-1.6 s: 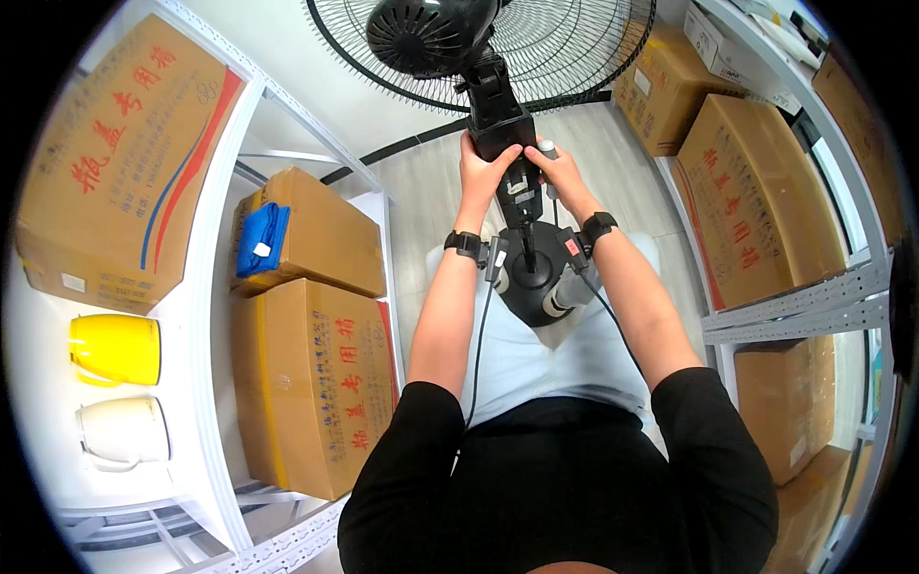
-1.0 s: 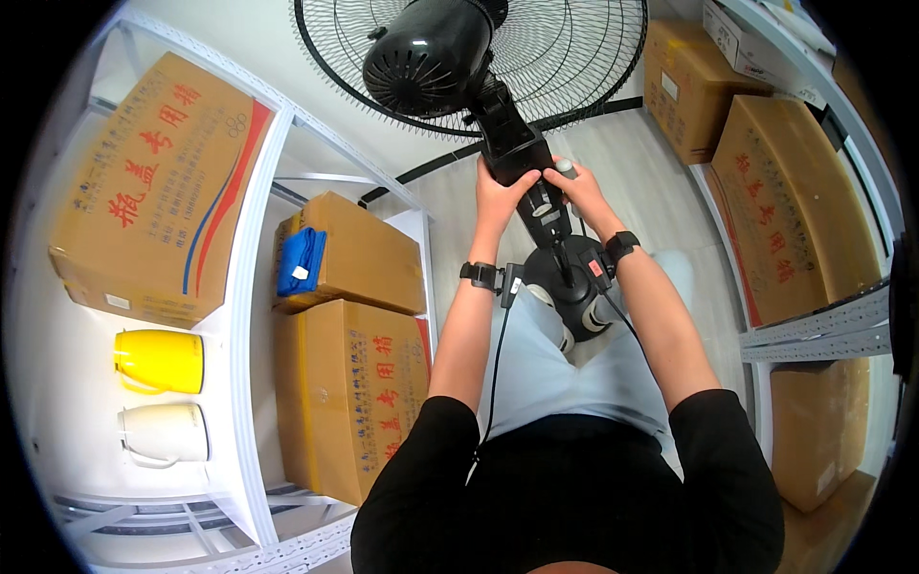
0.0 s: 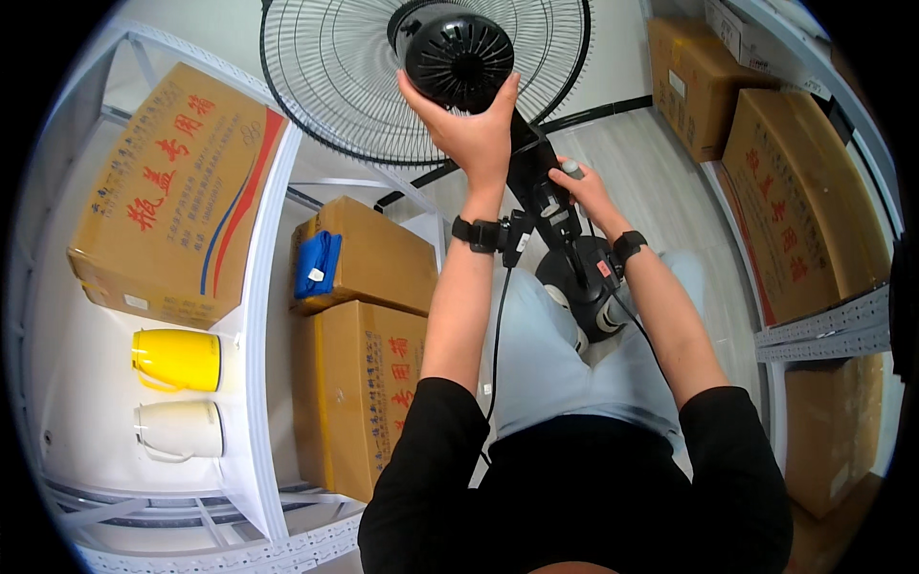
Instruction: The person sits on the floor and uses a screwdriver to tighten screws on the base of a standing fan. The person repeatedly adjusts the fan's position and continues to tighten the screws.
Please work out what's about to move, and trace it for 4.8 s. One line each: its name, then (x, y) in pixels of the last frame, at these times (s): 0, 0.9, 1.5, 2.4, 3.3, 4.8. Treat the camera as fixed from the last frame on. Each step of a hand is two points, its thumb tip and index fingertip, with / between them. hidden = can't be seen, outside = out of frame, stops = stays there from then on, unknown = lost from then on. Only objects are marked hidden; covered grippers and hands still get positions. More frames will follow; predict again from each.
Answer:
black standing fan: (523, 146) (510, 139) (514, 146) (546, 138) (581, 117) (581, 119)
gray and white screwdriver: (573, 174) (579, 187) (585, 203) (593, 220) (605, 238) (608, 243)
left hand: (518, 80)/(401, 73) (544, 194)/(509, 163) (549, 215)/(530, 191) (557, 223)/(536, 198) (568, 239)/(548, 215) (570, 243)/(553, 222)
right hand: (550, 172)/(550, 161) (550, 173)/(548, 165) (560, 202)/(560, 187) (576, 202)/(581, 201) (593, 210)/(595, 208) (594, 211)/(592, 212)

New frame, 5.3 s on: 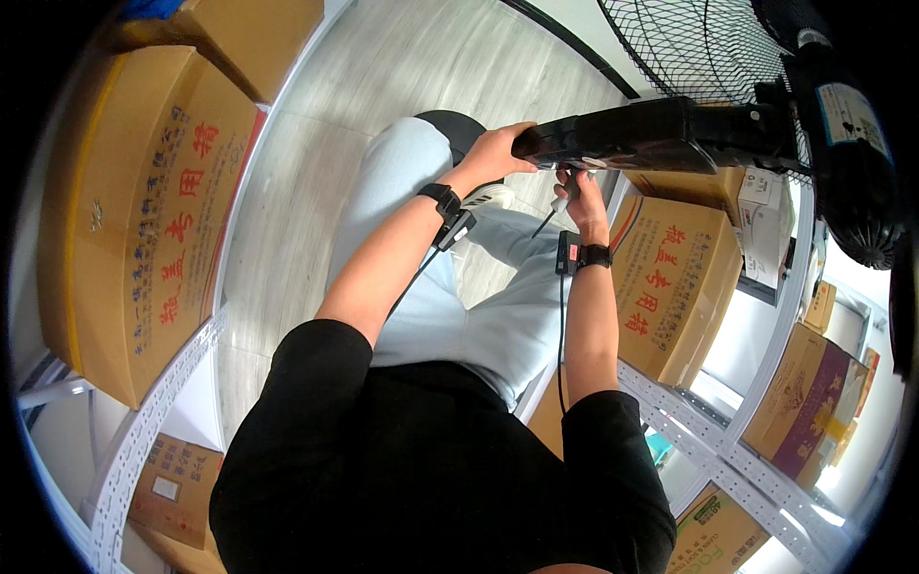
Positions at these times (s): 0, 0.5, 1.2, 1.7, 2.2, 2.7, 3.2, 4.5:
gray and white screwdriver: (563, 198) (597, 211) (620, 226) (618, 215) (621, 221) stops
left hand: (536, 168)/(536, 126) (527, 165)/(525, 116) (341, 25)/(331, 17) (115, 173)/(92, 188) (117, 174)/(111, 170) (100, 182)/(101, 174) (65, 209)/(73, 199) (112, 163)/(114, 168)
right hand: (584, 168)/(572, 160) (638, 184)/(624, 179) (650, 203)/(635, 206) (665, 204)/(650, 201) stops

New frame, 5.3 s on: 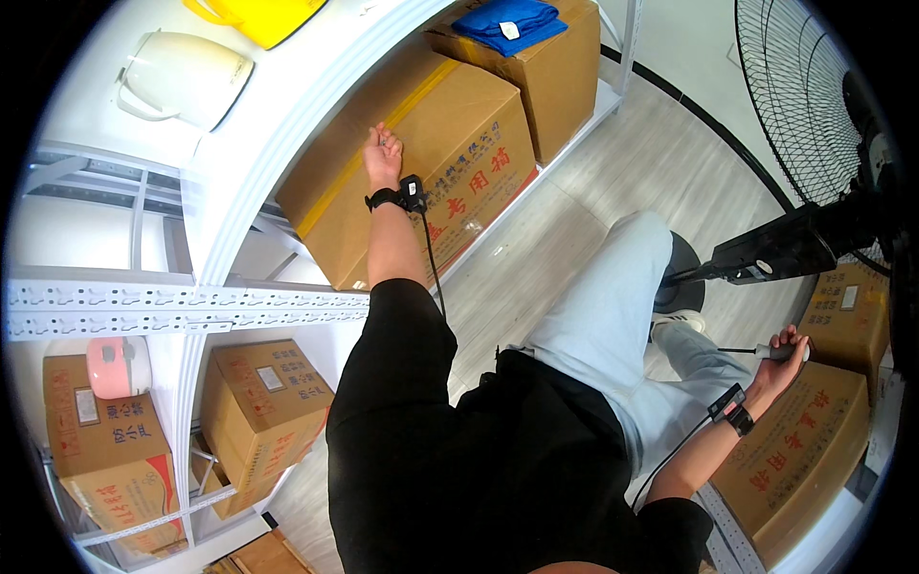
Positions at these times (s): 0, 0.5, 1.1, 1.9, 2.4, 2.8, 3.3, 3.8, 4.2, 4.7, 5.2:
gray and white screwdriver: (768, 352) (765, 348) (761, 336) (765, 337) (765, 334) (763, 324) (716, 321) (676, 324) (683, 316) stops
small metal screws: (382, 139) hidden hidden (742, 234) (754, 233) (755, 222) hidden hidden hidden hidden hidden
left hand: (372, 127)/(382, 128) (403, 132)/(395, 146) (455, 108)/(458, 118) (740, 227)/(753, 236) (751, 228)/(761, 235) (754, 216)/(762, 226) (734, 239)/(735, 253) (705, 268)/(704, 278) (704, 260)/(706, 269) (699, 245)/(703, 248) (711, 237)/(714, 252)
right hand: (805, 339)/(795, 340) (803, 335)/(793, 337) (802, 330)/(779, 321) (775, 373)/(776, 353) (759, 365)/(769, 354) (758, 357)/(766, 337) (708, 334)/(699, 332) (668, 328)/(657, 342) (679, 323)/(673, 325) (687, 319)/(679, 318) (696, 324)/(688, 323)

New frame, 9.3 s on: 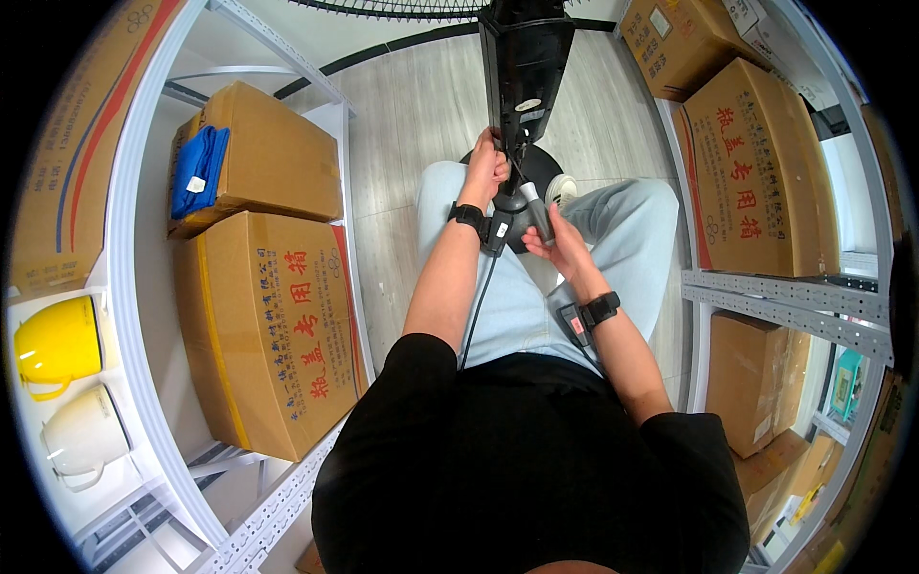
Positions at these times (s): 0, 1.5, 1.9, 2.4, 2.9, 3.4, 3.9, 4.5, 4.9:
gray and white screwdriver: (533, 199) (530, 200) (533, 199) (534, 199) (534, 199) (534, 199) (561, 204) (560, 205) (569, 207)
left hand: (489, 131)/(501, 134) (490, 131)/(502, 134) (490, 131)/(501, 133) (487, 130)/(501, 131) (488, 130)/(502, 134) (489, 131)/(503, 130) (507, 159)/(508, 165) (499, 147)/(511, 158) (524, 159)/(531, 159)
right hand: (546, 209)/(534, 220) (548, 211)/(536, 222) (550, 210)/(541, 222) (550, 211)/(543, 219) (541, 215)/(540, 216) (540, 212)/(536, 212) (564, 218)/(562, 223) (565, 218)/(561, 223) (574, 222)/(569, 226)

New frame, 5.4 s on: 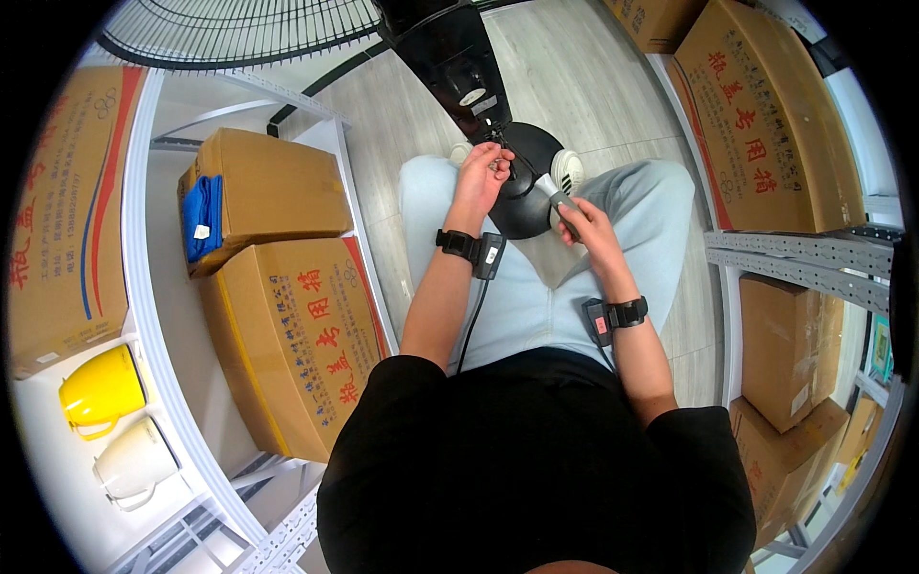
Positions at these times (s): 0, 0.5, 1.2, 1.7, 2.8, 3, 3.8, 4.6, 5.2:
gray and white screwdriver: (553, 192) (554, 195) (570, 199) (575, 199) (579, 108) (571, 95) (556, 70) (540, 67) (544, 69)
small metal screws: (497, 161) (496, 140) (501, 158) (510, 155) (473, 6) hidden hidden hidden hidden
left hand: (494, 146)/(499, 144) (490, 144)/(498, 137) (499, 145)/(508, 148) (505, 148)/(514, 154) (468, 12)/(493, 8) (466, 8)/(487, 3) (481, 17)/(514, 15) (487, 18)/(513, 20) (490, 19)/(515, 20)
right hand: (562, 207)/(556, 209) (563, 211)/(559, 213) (581, 214)/(581, 205) (588, 220)/(592, 199) (591, 154)/(609, 110) (582, 143)/(601, 101) (570, 104)/(591, 74) (577, 92)/(585, 76) (574, 99)/(575, 87)

